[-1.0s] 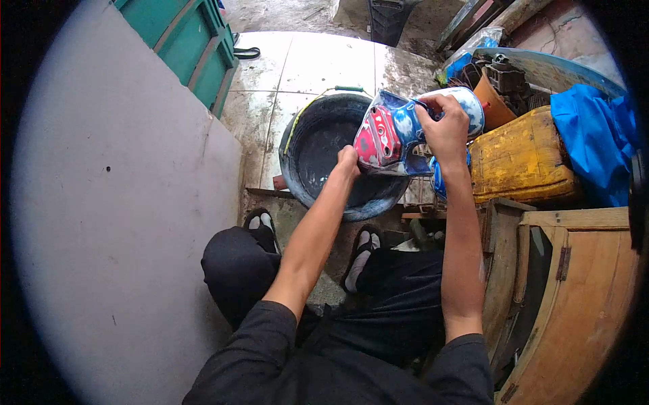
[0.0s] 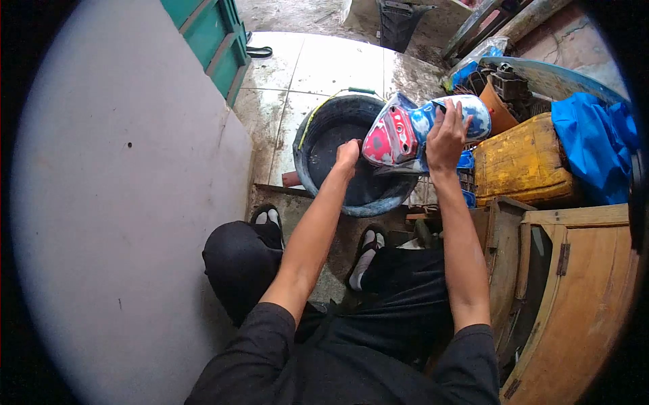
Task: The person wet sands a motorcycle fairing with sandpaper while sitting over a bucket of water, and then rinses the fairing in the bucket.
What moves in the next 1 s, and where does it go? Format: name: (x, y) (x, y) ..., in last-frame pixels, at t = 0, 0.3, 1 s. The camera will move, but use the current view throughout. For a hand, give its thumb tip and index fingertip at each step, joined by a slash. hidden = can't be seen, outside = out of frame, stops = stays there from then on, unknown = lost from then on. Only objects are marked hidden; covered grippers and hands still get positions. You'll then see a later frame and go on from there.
small dark piece of sandpaper: (440, 108) (435, 110) (475, 86)
left hand: (356, 141)/(362, 143) (353, 142)/(357, 142) (351, 121)/(366, 126)
right hand: (437, 109)/(445, 99) (431, 112)/(443, 96) (486, 77)/(480, 66)

